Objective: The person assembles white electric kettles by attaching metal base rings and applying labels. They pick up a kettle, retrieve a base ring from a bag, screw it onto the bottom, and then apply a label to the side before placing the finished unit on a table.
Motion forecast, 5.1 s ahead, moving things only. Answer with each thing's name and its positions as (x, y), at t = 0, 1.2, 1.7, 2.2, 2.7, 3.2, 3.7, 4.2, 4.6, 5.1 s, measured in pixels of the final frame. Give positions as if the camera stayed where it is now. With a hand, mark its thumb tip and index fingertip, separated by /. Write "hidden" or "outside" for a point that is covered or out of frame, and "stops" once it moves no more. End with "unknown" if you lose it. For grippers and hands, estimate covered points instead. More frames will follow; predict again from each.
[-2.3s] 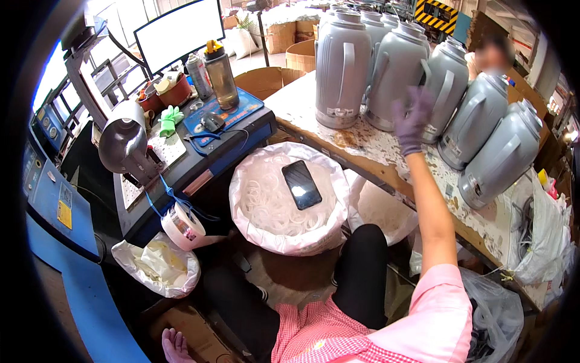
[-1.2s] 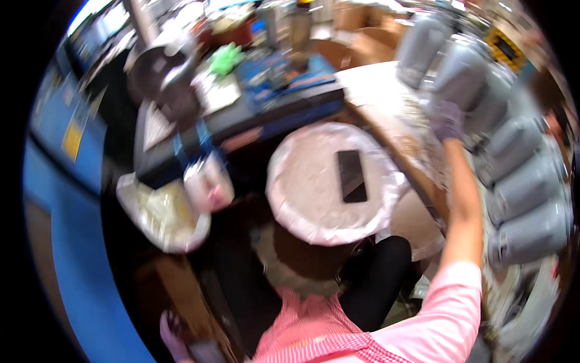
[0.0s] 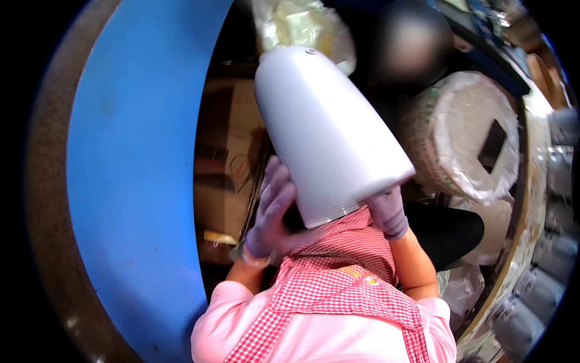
white kettle body: (328, 132) (446, 259) (420, 164) (433, 164) (445, 196) (467, 170) (425, 152) (424, 153) (421, 153) (417, 145)
translucent sealing ring: hidden hidden hidden (481, 157) (439, 197) hidden hidden hidden hidden hidden
left hand: (300, 203)/(272, 152) (458, 265)/(489, 223) (419, 186)/(435, 113) (432, 185)/(449, 138) (441, 222)/(466, 181) (386, 201)/(378, 117) (370, 199)/(370, 152) (371, 198)/(368, 150) (374, 197)/(369, 149) (369, 195)/(362, 148)
right hand: (364, 189)/(361, 172) (548, 290)/(551, 278) (497, 103)/(499, 108) (473, 177)/(480, 153) (435, 217)/(439, 205) (510, 182)/(510, 166) (420, 36)/(419, 25) (428, 45)/(427, 30) (418, 42)/(417, 40) (510, 175)/(505, 173)

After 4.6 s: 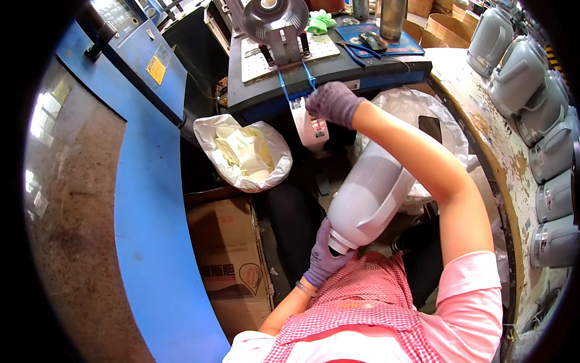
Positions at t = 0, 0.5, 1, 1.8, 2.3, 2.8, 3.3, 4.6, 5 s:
white kettle body: (372, 195) (370, 189) (363, 193) (365, 193) (362, 190) (384, 10) (191, 155) (404, 242) (409, 238)
grey assembled kettle: (555, 243) (555, 243) (555, 243) (555, 243) (555, 243) (555, 243) (555, 243) (564, 230) (556, 220)
shiny label sticker: hidden (431, 149) (403, 148) (409, 157) (360, 175) (299, 196) (243, 215) hidden hidden
left hand: (354, 250)/(327, 219) (349, 252)/(322, 221) (342, 255)/(316, 223) (343, 252)/(321, 223) (245, 201)/(259, 180) (228, 34)/(231, 39) (241, 200)/(231, 192) (373, 228)/(371, 155) (389, 230)/(380, 155)
right hand: (318, 114)/(317, 111) (446, 156)/(442, 158) (420, 150)/(417, 155) (400, 146)/(405, 148) (441, 186)/(435, 168) (429, 41)/(420, 43) (308, 11)/(306, 9) (546, 252)/(549, 257) unknown

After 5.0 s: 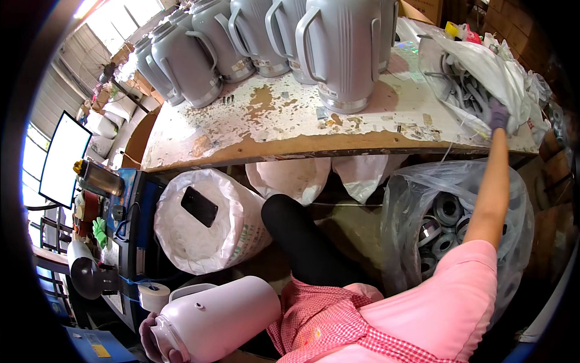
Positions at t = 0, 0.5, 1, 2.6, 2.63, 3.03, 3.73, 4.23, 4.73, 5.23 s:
white kettle body: (216, 318) (220, 323) (224, 318) (230, 354) (230, 353) (245, 349) (270, 343) (239, 319) (260, 303) (249, 300)
shiny label sticker: hidden hidden hidden hidden hidden hidden hidden (247, 261) (271, 246) (266, 245)
U-shaped plastic carry handle: hidden hidden (393, 76) (169, 233) (174, 220) (184, 310) (207, 293) outside outside (166, 360)
left hand: (176, 350)/(145, 321) (177, 352)/(147, 325) (180, 357)/(144, 321) outside outside outside (248, 341)/(255, 340) outside/(185, 348) (198, 347)/(188, 333) (188, 339)/(176, 323)
right hand: (490, 101)/(493, 105) (492, 118)/(490, 119) (379, 109)/(389, 85) (218, 261)/(230, 275) (220, 250)/(232, 270) (218, 311)/(210, 301) (253, 273)/(236, 289) (309, 299)/(300, 280) (403, 257)/(413, 256) (481, 255)/(490, 259)

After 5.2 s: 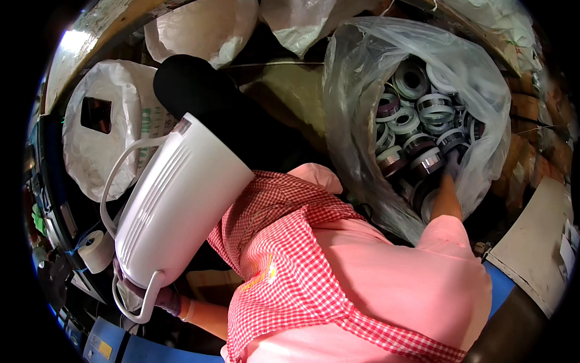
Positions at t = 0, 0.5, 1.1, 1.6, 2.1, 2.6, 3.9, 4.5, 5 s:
white kettle body: (179, 201) (184, 208) (182, 204) (183, 203) (161, 192) (154, 205) (165, 238) (139, 292) (112, 334)
shiny label sticker: (182, 126) (171, 139) (182, 135) (176, 132) hidden hidden hidden hidden (84, 186)
U-shaped plastic carry handle: (131, 316) (144, 312) (138, 303) (147, 298) (145, 292) (154, 306) (174, 292) (168, 293) (173, 337)
metal base ring with purple thread: hidden hidden hidden hidden (399, 75) (405, 77) (183, 109) (209, 81) (137, 69)
left hand: (136, 280)/(123, 266) (143, 275)/(129, 269) (144, 262)/(130, 254) (145, 263)/(134, 257) (141, 257)/(126, 262) (152, 262)/(137, 275) (176, 280)/(169, 265) (164, 282)/(163, 264) (158, 294)/(150, 304)
right hand: (452, 140)/(462, 149) (406, 131)/(420, 132) (475, 152)/(483, 157) (426, 135)/(430, 128) (444, 146)/(444, 137) (409, 91)/(412, 83) (201, 192)/(151, 131) (194, 155)/(160, 134) (119, 156)/(113, 106)

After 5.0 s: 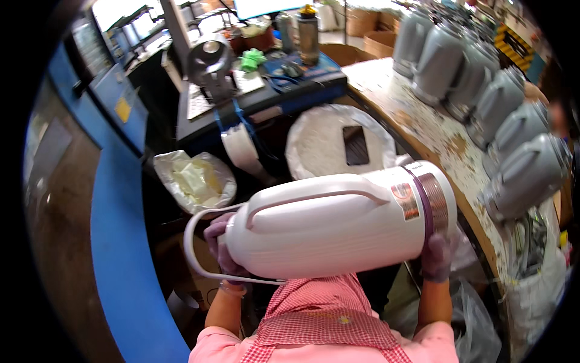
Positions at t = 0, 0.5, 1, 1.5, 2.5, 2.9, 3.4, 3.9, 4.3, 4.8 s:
white kettle body: (326, 227) (327, 259) (340, 202) (358, 202) (323, 243) (419, 151) (491, 107) (480, 104) stops
white kettle body: hidden hidden hidden hidden hidden hidden (178, 290) (187, 305) (199, 270) (283, 235)
shiny label sticker: (405, 201) (400, 190) (395, 178) hidden hidden hidden hidden hidden hidden (457, 134)
U-shaped plastic carry handle: (190, 245) (263, 213) (202, 215) (282, 144) (185, 159) (481, 186) hidden hidden hidden hidden
metal base ring with purple thread: (435, 207) (419, 265) (427, 185) (427, 196) (387, 232) (374, 242) hidden hidden hidden (454, 135)
left hand: (250, 235)/(234, 223) (281, 233)/(289, 215) (231, 209)/(237, 193) (265, 185)/(254, 166) (201, 223)/(204, 152) (330, 262)/(341, 220) (204, 274)/(199, 274) (190, 305)/(173, 308) (188, 289)/(175, 279) (286, 215)/(289, 184)
right hand: (434, 240)/(428, 207) (415, 298)/(426, 296) (422, 217)/(428, 188) (437, 243)/(444, 211) (353, 282)/(351, 254) (490, 187)/(465, 184) (489, 122)/(498, 127) (399, 161)/(397, 151) (278, 228)/(267, 224) (366, 242)/(350, 198)

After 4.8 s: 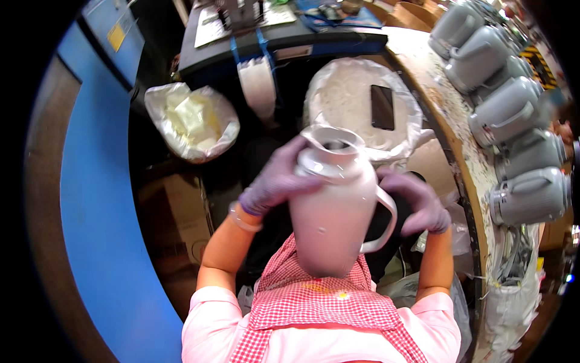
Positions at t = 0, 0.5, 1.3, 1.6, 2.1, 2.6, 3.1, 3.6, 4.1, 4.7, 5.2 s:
white kettle body: (333, 207) (385, 240) (296, 148) (299, 151) (328, 167) (340, 183) (340, 181) (323, 148) (317, 130) (324, 149) (318, 143)
translucent sealing ring: hidden hidden hidden (360, 97) (342, 177) (350, 194) (329, 180) (291, 175) (288, 162) hidden hidden
left hand: (324, 178)/(324, 138) (407, 237)/(426, 184) (294, 178)/(270, 122) (311, 178)/(289, 131) (356, 191)/(344, 147) (364, 206)/(360, 163) (346, 197)/(325, 149) (318, 194)/(257, 151) (302, 181)/(261, 128) (313, 212)/(298, 184) (315, 211)/(296, 182)
right hand: (405, 222)/(390, 168) (415, 218)/(420, 214) (360, 88)/(361, 84) (353, 112)/(354, 105) (347, 190)/(340, 180) (357, 200)/(347, 190) (384, 224)/(373, 189) (393, 113)/(385, 110) (395, 105)/(390, 97) (271, 80)/(267, 73) (256, 78)/(249, 69)

